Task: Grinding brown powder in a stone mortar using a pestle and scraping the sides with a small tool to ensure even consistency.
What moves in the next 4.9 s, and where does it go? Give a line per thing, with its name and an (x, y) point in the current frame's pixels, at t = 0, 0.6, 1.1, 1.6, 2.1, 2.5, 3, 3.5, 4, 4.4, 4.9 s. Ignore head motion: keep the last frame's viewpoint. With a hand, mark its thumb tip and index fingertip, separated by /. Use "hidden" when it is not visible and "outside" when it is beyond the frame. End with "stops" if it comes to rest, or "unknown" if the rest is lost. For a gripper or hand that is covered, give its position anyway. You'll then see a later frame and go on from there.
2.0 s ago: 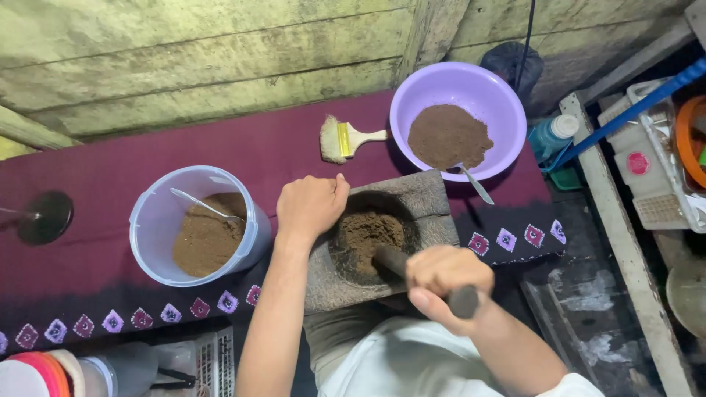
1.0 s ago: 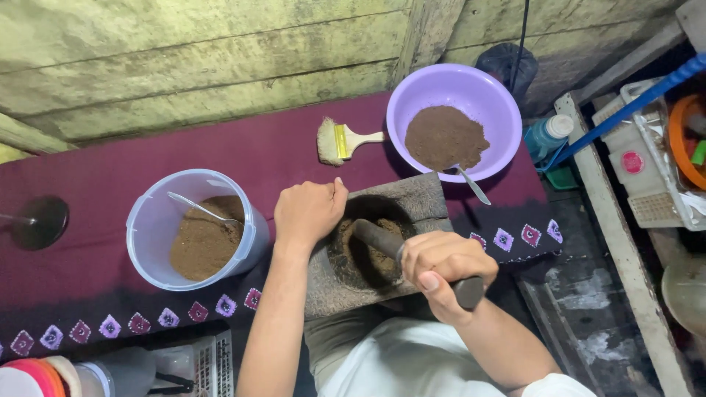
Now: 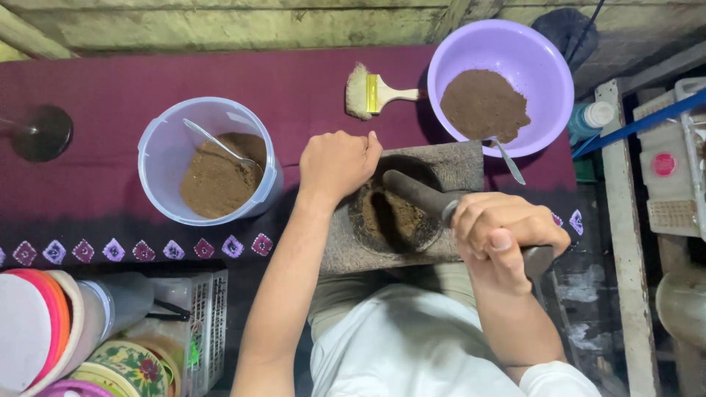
dark cylindrical pestle: (458, 215) (467, 202) (486, 235) (486, 252) (437, 215) (443, 202) (406, 165) (406, 145) (349, 126) (352, 114) (353, 122)
rectangular stone mortar: (398, 206) (399, 204) (399, 202) (400, 201) (392, 197) (391, 186) stops
metal spoon: (503, 154) (503, 154) (503, 154) (503, 154) (503, 154) (503, 154) (503, 154) (500, 160) (503, 147) (434, 161) (393, 184)
left hand: (372, 141)/(360, 163) (373, 136)/(351, 171) (372, 133)/(349, 169) (374, 138)/(361, 160) (382, 136)/(367, 147) (449, 233)/(441, 193) (432, 169)/(426, 171) (429, 150)/(414, 160) (378, 112)/(371, 130) (374, 109)/(363, 133) (371, 107)/(357, 134)
right hand: (493, 231)/(490, 257) (490, 192)/(501, 230) (505, 243)/(521, 266) (507, 268)/(502, 292) (425, 183)/(428, 178) (444, 209)/(481, 107) (498, 172)/(525, 128) (526, 167)/(527, 152) (509, 165)/(507, 157) (458, 190)/(455, 179) (396, 203)/(393, 183)

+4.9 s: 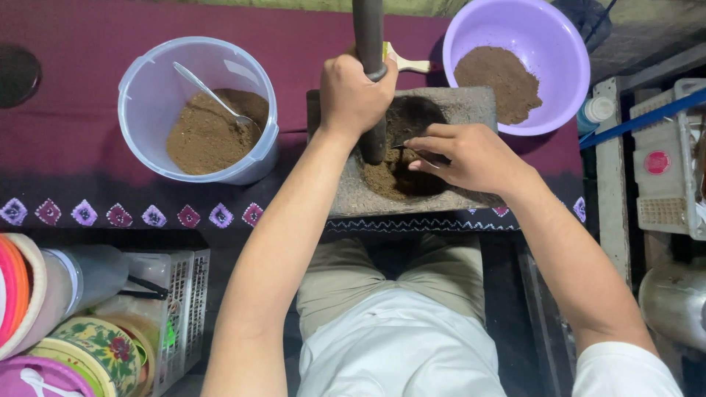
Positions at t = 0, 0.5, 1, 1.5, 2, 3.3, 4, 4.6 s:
dark cylindrical pestle: (372, 72) (370, 73) (370, 71) (366, 76) (378, 51) (370, 47) stops
metal spoon: (408, 148) (418, 125) (422, 143) (437, 136) (440, 156) (433, 131) (430, 133) (454, 136)
left hand: (393, 56)/(375, 86) (391, 58)/(375, 85) (392, 59)/(373, 87) (392, 45)/(372, 52) (400, 38)/(398, 40) (382, 40)/(386, 43) stops
right hand: (412, 167)/(409, 146) (427, 133)/(429, 134) (425, 144)/(448, 152) (436, 139)/(439, 132) (456, 144)/(438, 146) (434, 117)/(442, 134) (438, 114)/(436, 131) (447, 130)/(453, 145)

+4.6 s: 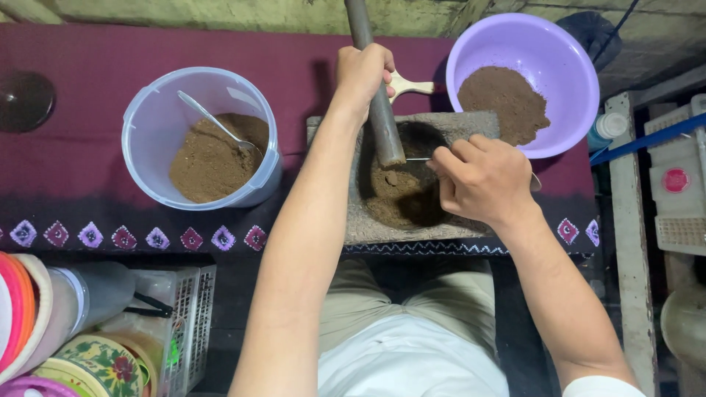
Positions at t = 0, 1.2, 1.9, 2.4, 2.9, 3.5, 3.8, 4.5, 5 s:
metal spoon: (458, 164) (446, 185) (422, 159) (422, 156) (423, 157) (416, 157) (415, 156) (409, 171) (411, 182)
right hand: (451, 158)/(457, 173) (451, 170)/(435, 171) (441, 154)/(419, 149) (428, 151)/(421, 146) (433, 147)/(426, 149) (430, 150)/(430, 153) (429, 148)/(429, 151) (422, 170)/(420, 174) (426, 182)/(402, 183)

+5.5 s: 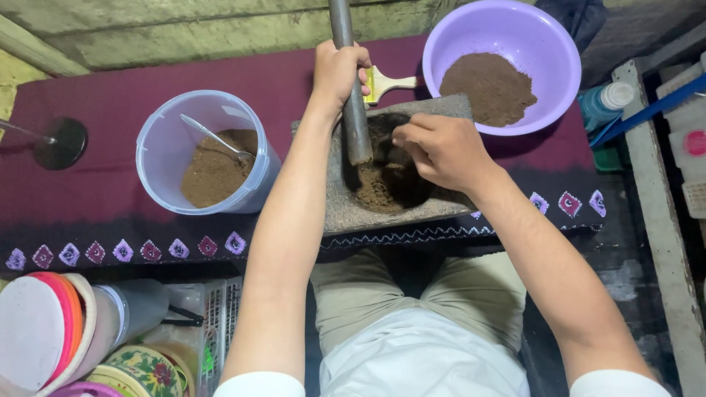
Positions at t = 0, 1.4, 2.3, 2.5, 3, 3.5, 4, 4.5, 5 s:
dark cylindrical pestle: (349, 73) (354, 91) (355, 96) (354, 97) (357, 95) (358, 100) (357, 102) (356, 100) (354, 91)
metal spoon: (403, 152) (403, 169) (398, 172) (400, 162) (398, 171) (398, 175) (397, 191) (394, 200) (395, 186)
left hand: (367, 65)/(362, 60) (371, 74)/(364, 68) (370, 77)/(364, 73) (369, 79)/(369, 85) (370, 74)/(373, 82) (371, 77)/(372, 83) (368, 71)/(374, 77) (369, 75)/(371, 79) (368, 74)/(363, 70)
right hand: (406, 139)/(398, 139) (415, 166)/(414, 168) (393, 166)/(393, 168) (403, 158)/(386, 151) (393, 172)/(386, 167) (395, 180)/(379, 165) (391, 194)/(381, 191) (406, 200)/(391, 208) (403, 186)/(388, 194)

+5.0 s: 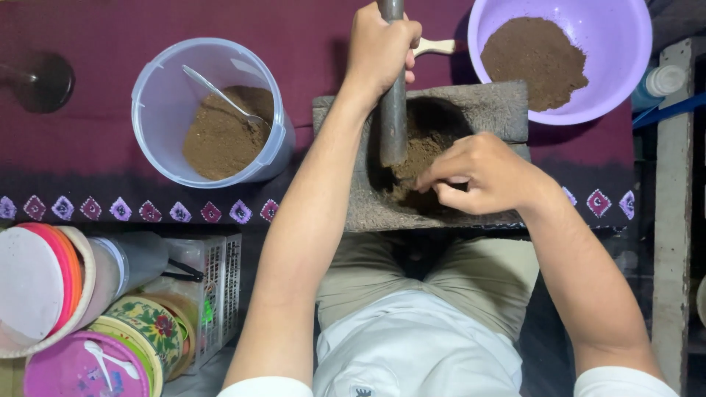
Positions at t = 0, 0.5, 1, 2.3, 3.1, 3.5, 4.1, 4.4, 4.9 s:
metal spoon: (428, 182) (424, 185) (435, 184) (437, 170) (444, 179) (442, 188) (429, 171) stops
right hand: (438, 184)/(418, 190) (428, 189)/(407, 192) (437, 190)/(415, 195) (434, 159)/(445, 170) (445, 163)/(455, 176) (437, 181)/(443, 189) (421, 170)/(432, 168) (422, 168)/(441, 170) (419, 168)/(434, 165)

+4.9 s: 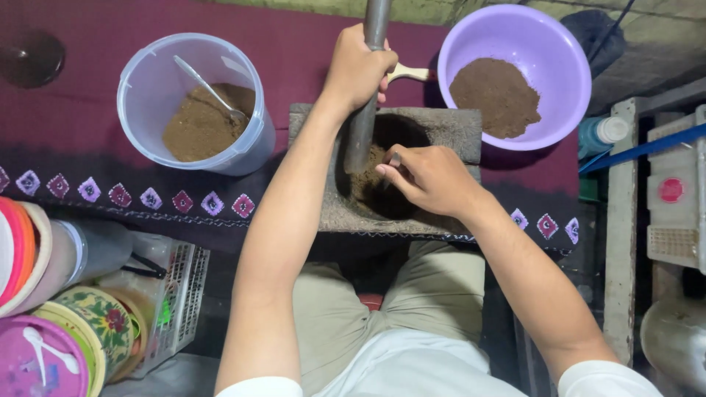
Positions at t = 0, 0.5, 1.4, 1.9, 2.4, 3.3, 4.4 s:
dark cylindrical pestle: (367, 77) (366, 81) (366, 66) (365, 71) (363, 60) (378, 116) (365, 111)
metal spoon: (390, 171) (391, 171) (384, 174) (392, 169) (405, 161) (421, 160) (510, 101)
left hand: (388, 64)/(387, 58) (389, 64)/(386, 61) (386, 58)/(385, 54) (387, 61)/(384, 56) (393, 26)/(382, 45) (423, 62)/(400, 82) (390, 52)/(373, 74)
right hand: (382, 169)/(396, 170) (385, 171)/(395, 171) (381, 166)/(389, 176) (382, 167)/(384, 168) (401, 149)/(407, 158) (430, 125)/(437, 143) (538, 108)/(560, 107)

